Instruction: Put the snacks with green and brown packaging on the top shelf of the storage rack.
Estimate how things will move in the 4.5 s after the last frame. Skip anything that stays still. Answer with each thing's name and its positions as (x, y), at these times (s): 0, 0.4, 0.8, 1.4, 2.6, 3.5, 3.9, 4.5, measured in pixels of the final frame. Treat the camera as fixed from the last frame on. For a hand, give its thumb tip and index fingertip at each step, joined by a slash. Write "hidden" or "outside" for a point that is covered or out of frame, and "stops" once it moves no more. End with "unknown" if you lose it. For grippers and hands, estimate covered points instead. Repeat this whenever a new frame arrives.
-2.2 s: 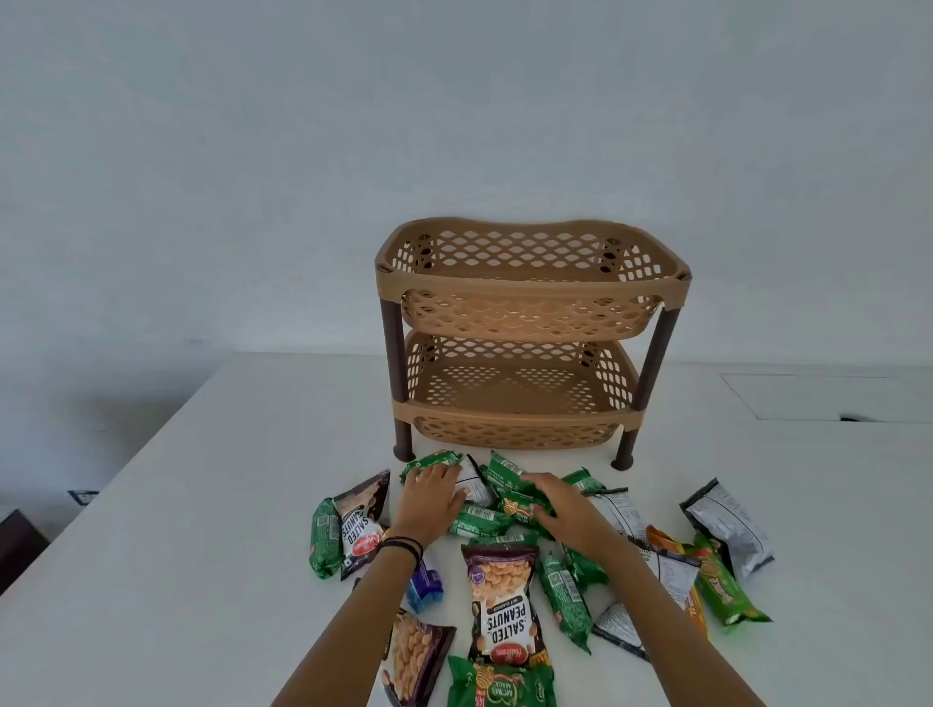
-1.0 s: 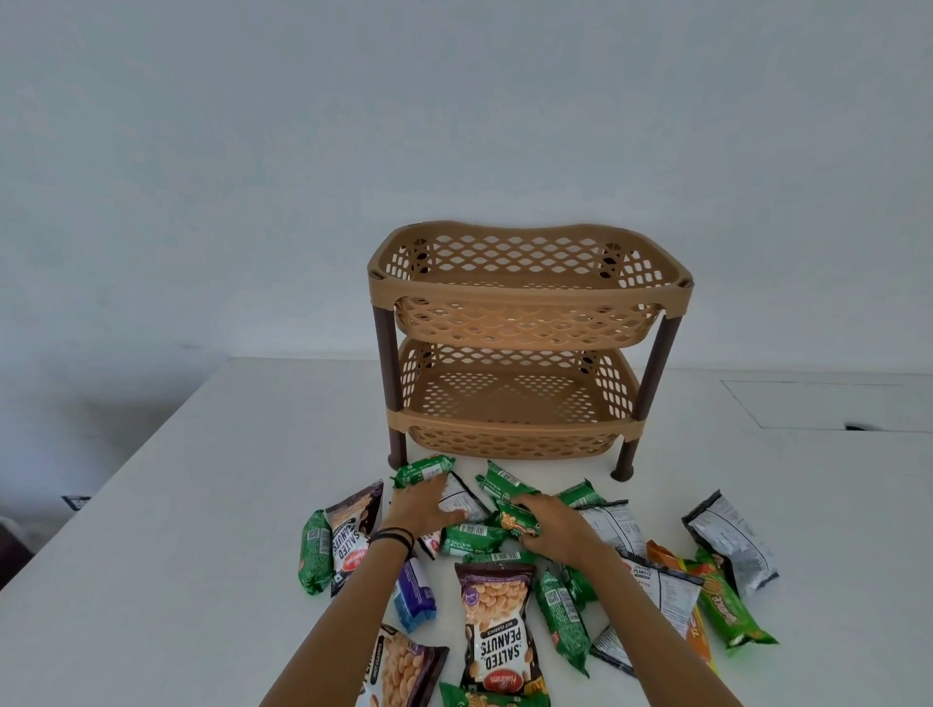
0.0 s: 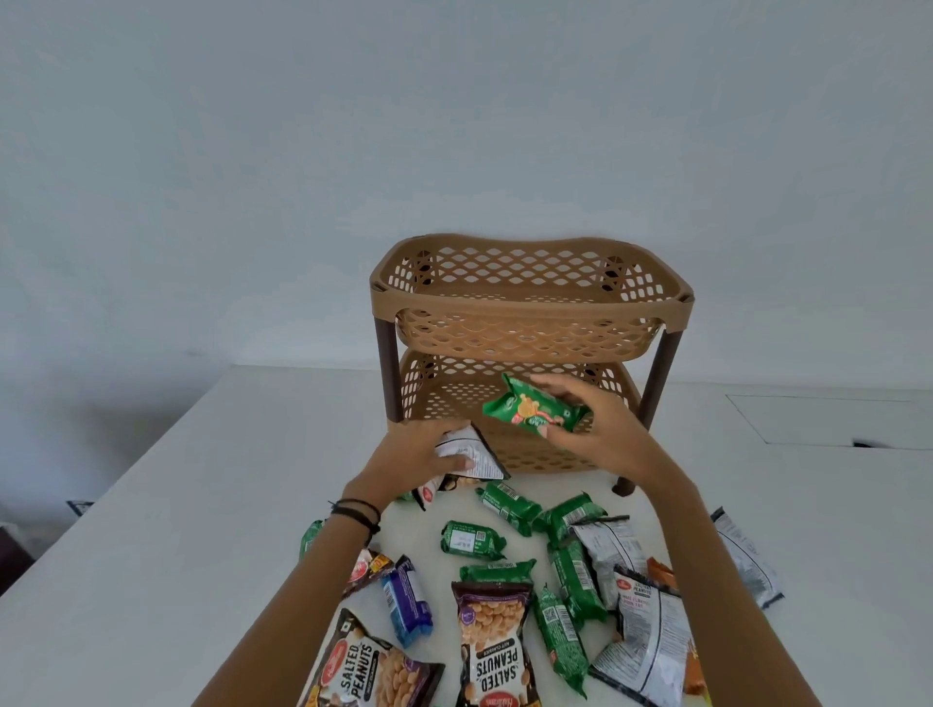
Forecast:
silver-backed peanut packet: (461, 459) (454, 382) (446, 250) (470, 297) (455, 327) stops
green biscuit packet: (535, 407) (552, 289) (518, 281) (509, 332) (516, 334) stops
left hand: (473, 459)/(468, 416) (467, 381)/(486, 335) (459, 239)/(455, 206) (476, 298)/(477, 279) (475, 250)/(480, 251) (468, 331)/(487, 318) (437, 473)/(451, 461) (426, 494)/(433, 459)
right hand: (544, 429)/(531, 376) (552, 309)/(557, 264) (519, 279)/(521, 250) (521, 309)/(505, 306) (543, 257)/(534, 260) (505, 439)/(483, 416) (505, 495)/(488, 474) (503, 518)/(495, 477)

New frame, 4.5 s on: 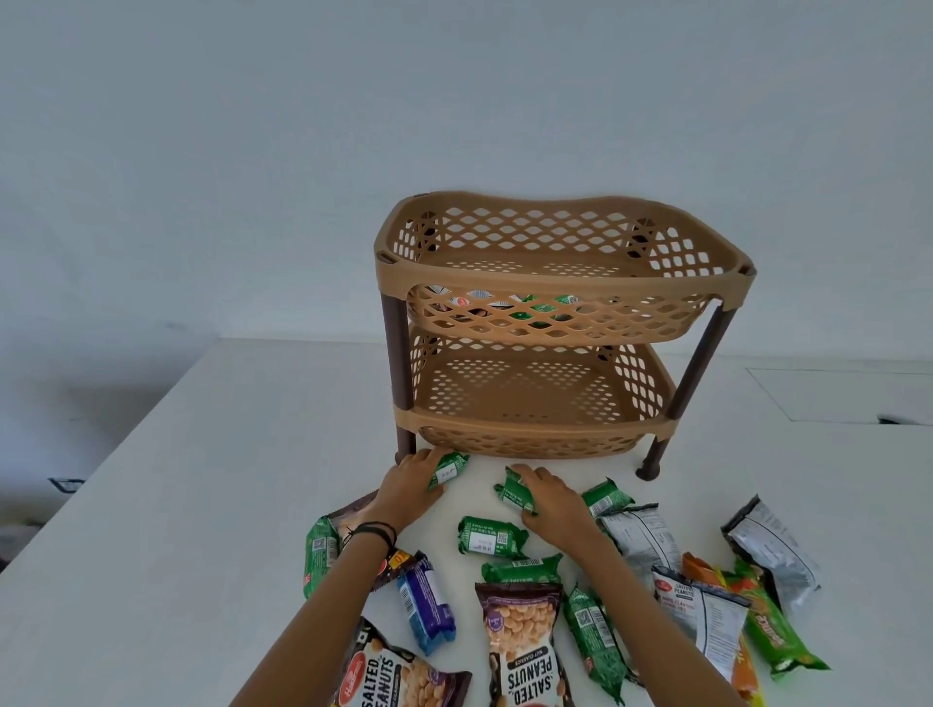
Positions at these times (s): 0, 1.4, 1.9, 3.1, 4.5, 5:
green biscuit packet: (443, 469) (562, 408) (623, 204) (629, 260) (641, 271) (641, 271)
green biscuit packet: (519, 493) (614, 278) (634, 301) stops
left hand: (440, 483)/(446, 444) (557, 421)/(588, 370) (619, 225)/(636, 160) (586, 252)/(593, 227) (533, 328)/(550, 283) (509, 494)/(527, 463)
right hand: (525, 509)/(514, 464) (616, 285)/(598, 267) (643, 283)/(618, 287) (635, 267)/(654, 245) (688, 374)/(683, 359) (611, 521)/(600, 508)

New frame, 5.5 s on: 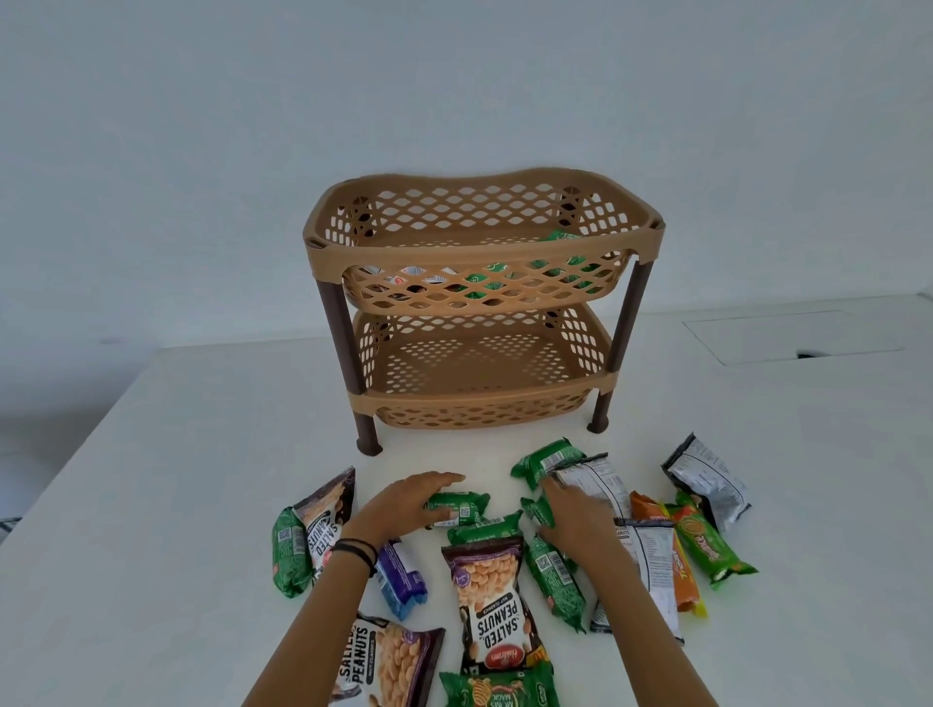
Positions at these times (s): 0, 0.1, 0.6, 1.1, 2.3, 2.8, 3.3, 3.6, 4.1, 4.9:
green biscuit packet: (455, 509) (456, 508) (470, 463) (471, 290) (385, 249) stops
green biscuit packet: (544, 520) (541, 518) (552, 470) (573, 334) (494, 187) (471, 236) (456, 243) stops
left hand: (453, 509)/(461, 474) (453, 519)/(461, 482) (472, 473)/(476, 438) (462, 313)/(472, 253) (388, 245)/(383, 227) (389, 247)/(387, 235) (390, 213)/(396, 205) (378, 191)/(393, 181) (292, 360)/(305, 340) (290, 522)/(279, 519)
right hand: (538, 521)/(542, 479) (532, 521)/(536, 476) (543, 472)/(547, 425) (562, 334)/(566, 279) (475, 185)/(480, 153) (453, 239)/(456, 215) (462, 173)/(447, 173) (494, 128)/(469, 113) (441, 298)/(413, 293) (315, 517)/(341, 511)

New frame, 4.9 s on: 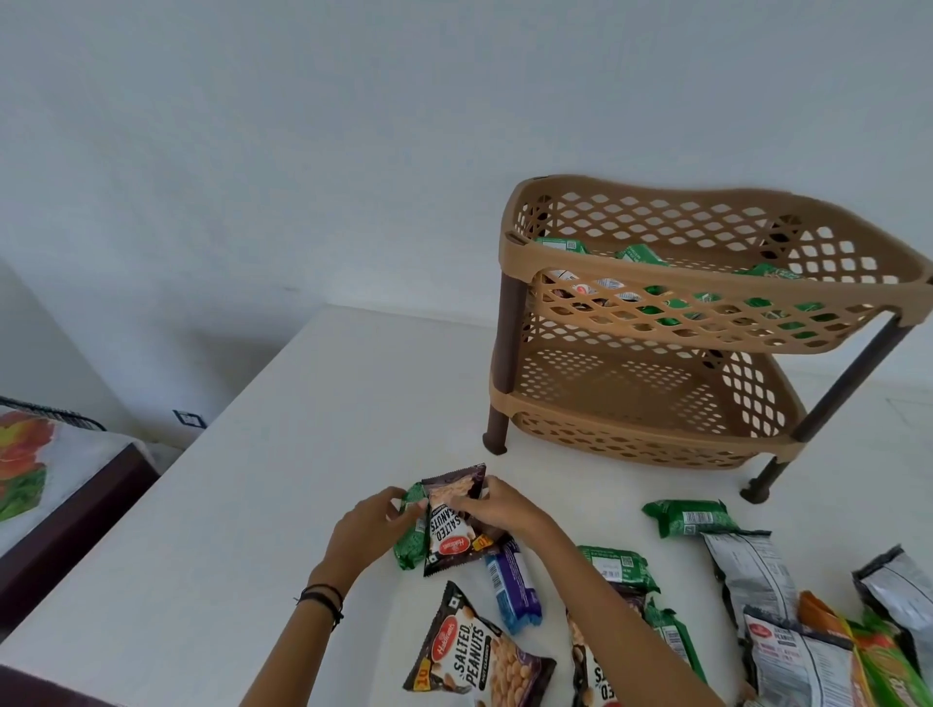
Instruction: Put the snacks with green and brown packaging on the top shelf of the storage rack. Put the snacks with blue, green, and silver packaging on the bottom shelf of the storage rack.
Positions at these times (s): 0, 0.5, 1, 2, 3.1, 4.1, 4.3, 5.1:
green biscuit packet: (411, 526) (409, 526) (400, 489) (522, 171) (614, 211) (611, 236) stops
brown salted peanuts packet: (456, 519) (454, 518) (480, 459) (736, 169) (721, 256) stops
left hand: (422, 498)/(408, 490) (426, 508)/(408, 489) (411, 479)/(405, 459) (524, 157)/(533, 117) (610, 217)/(614, 199) (705, 166)/(715, 167) (718, 168)/(735, 156) (580, 492)/(597, 479)
right hand: (444, 500)/(463, 500) (436, 514)/(464, 484) (477, 466)/(482, 418) (727, 167)/(745, 132) (734, 229)/(721, 231) (833, 142)/(801, 127) (878, 153)/(839, 139) (662, 471)/(635, 460)

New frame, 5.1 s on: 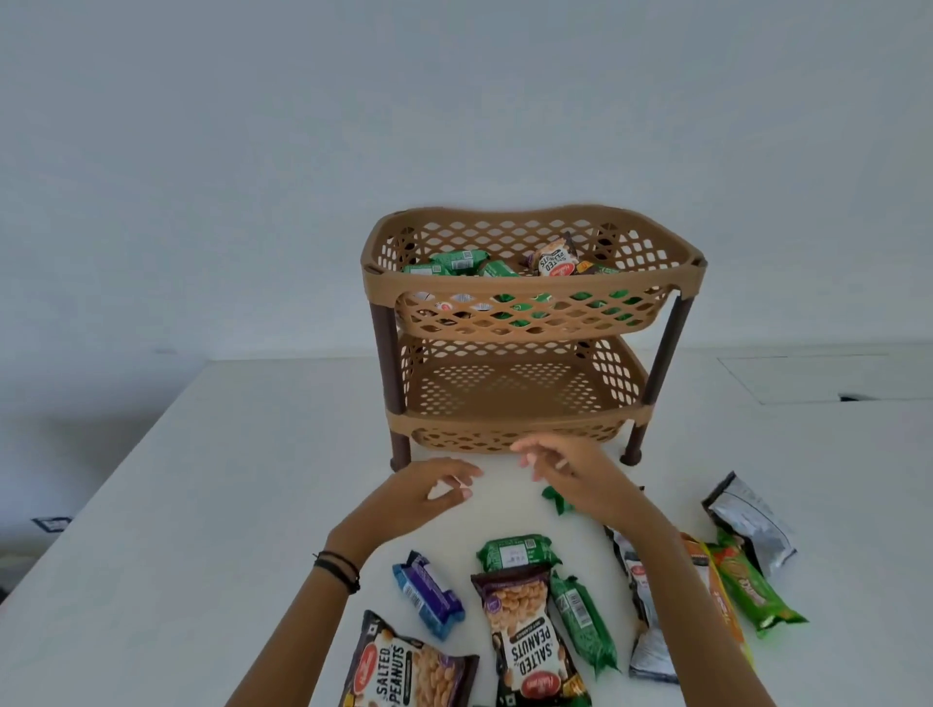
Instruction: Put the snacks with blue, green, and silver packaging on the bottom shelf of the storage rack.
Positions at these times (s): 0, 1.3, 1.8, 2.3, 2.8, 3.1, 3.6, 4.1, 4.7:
blue and purple biscuit packet: (427, 595) (441, 593) (445, 465) (457, 383) (462, 397) (471, 406) (473, 417) stops
green biscuit packet: (518, 554) (511, 527) (522, 386) (527, 405) (530, 425) hidden hidden hidden (533, 442)
silver snack packet: (624, 547) (624, 547) (624, 547) (624, 547) (624, 547) (624, 547) (624, 547) (624, 547) (626, 522)
left hand: (471, 489)/(485, 474) (441, 599)/(452, 554) (454, 466)/(461, 445) (467, 366)/(471, 362) (473, 384)/(470, 385) (476, 415)/(472, 399) (463, 413)/(470, 403) (482, 391)/(488, 388) (561, 439)/(581, 438)
right hand: (532, 452)/(510, 448) (510, 540)/(511, 507) (519, 392)/(525, 368) (523, 396)/(541, 397) (538, 409)/(546, 423) (541, 399)/(550, 417) (576, 380)/(562, 371) (646, 482)/(631, 474) (618, 533)/(650, 497)

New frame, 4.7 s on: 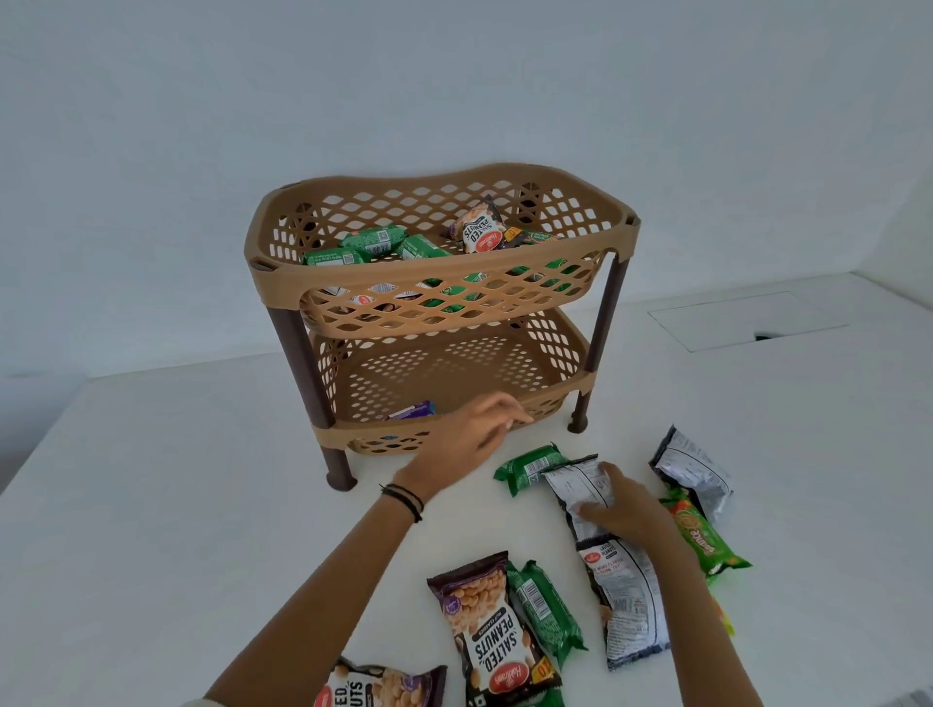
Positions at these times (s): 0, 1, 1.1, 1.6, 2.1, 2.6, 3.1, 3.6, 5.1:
green biscuit packet: (531, 468) (526, 467) (526, 466) (501, 470) (492, 484) (496, 432) (464, 362) (461, 384) (453, 384)
silver snack packet: (582, 497) (584, 486) (585, 480) (533, 377) (515, 364) (514, 378) (514, 375) (515, 373) (524, 376)
left hand: (509, 424)/(529, 418) (521, 482)/(531, 441) (518, 482)/(526, 444) (492, 484)/(501, 444) (480, 494)/(497, 459) (489, 445)/(503, 399) (460, 378)/(455, 349) (454, 398)/(459, 361) (409, 387)/(414, 379)
right hand: (574, 507)/(600, 463) (579, 487)/(604, 448) (579, 480)/(604, 442) (531, 372)/(549, 339) (515, 356)/(532, 322) (528, 362)/(524, 366) (539, 356)/(524, 352) (538, 352)/(525, 349) (672, 493)/(692, 452)

